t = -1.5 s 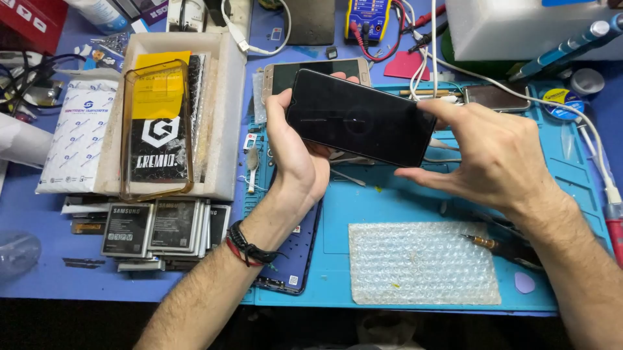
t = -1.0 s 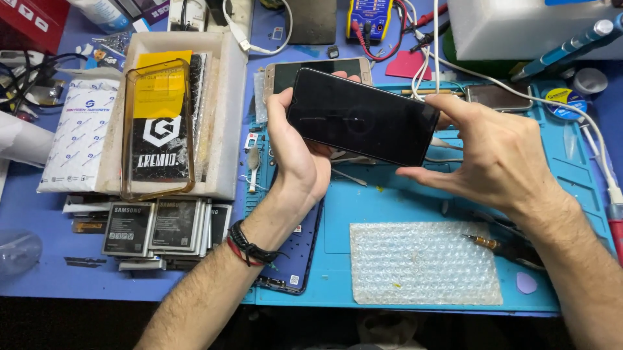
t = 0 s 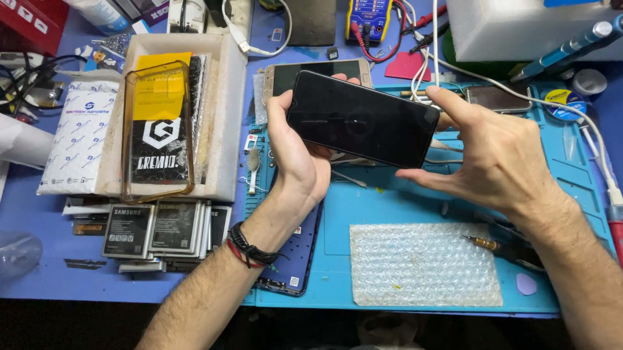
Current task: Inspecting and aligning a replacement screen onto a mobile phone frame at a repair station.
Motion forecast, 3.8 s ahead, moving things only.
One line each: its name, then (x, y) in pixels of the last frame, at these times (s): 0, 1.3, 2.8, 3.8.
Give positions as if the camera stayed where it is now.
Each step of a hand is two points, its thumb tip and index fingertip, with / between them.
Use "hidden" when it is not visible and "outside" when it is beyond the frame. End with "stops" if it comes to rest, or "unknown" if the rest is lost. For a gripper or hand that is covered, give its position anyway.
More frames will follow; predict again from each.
right hand: (401, 172)/(436, 89) (399, 172)/(426, 97) (399, 173)/(425, 103) (398, 173)/(426, 111)

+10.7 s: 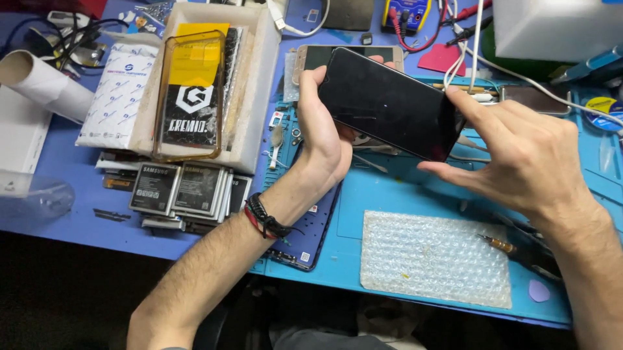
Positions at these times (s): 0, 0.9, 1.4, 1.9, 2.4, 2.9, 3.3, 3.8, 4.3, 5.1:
black smartphone: (391, 105) (393, 113) (387, 117) stops
left hand: (322, 69)/(373, 61) (328, 84)/(369, 69) (323, 87)/(376, 72) (326, 86)/(376, 74) (322, 88)/(375, 75) stops
right hand: (420, 163)/(453, 90) (428, 163)/(456, 89) (422, 171)/(452, 98) (421, 173)/(450, 99) stops

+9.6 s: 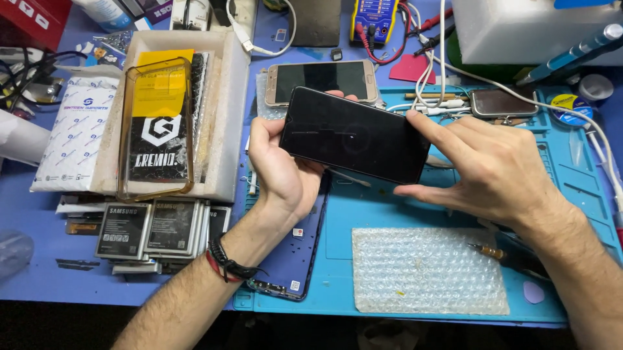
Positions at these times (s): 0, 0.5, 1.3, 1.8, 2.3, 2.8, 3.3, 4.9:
black smartphone: (354, 136) (354, 137) (354, 137) (355, 137) (355, 137) (355, 137) (359, 130) (373, 131)
left hand: (282, 119)/(339, 95) (282, 121)/(338, 96) (282, 120)/(339, 96) (283, 121)/(339, 96) (282, 121)/(337, 96) (283, 121)/(338, 97) (284, 113)/(310, 108) (291, 115)/(314, 123)
right hand: (397, 188)/(413, 115) (397, 189)/(413, 115) (397, 188)/(413, 115) (398, 191)/(413, 116) (397, 190)/(413, 116) (397, 190)/(413, 117) (408, 182)/(412, 105) (425, 191)/(423, 103)

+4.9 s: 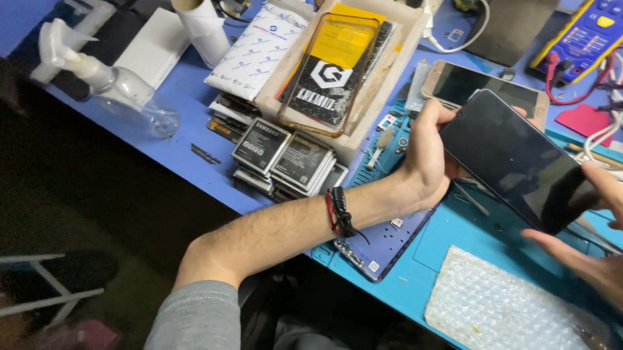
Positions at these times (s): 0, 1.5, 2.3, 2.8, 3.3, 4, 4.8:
left hand: (447, 111)/(468, 127) (463, 114)/(532, 116) stops
right hand: (537, 245)/(591, 158) (525, 235)/(597, 168) stops

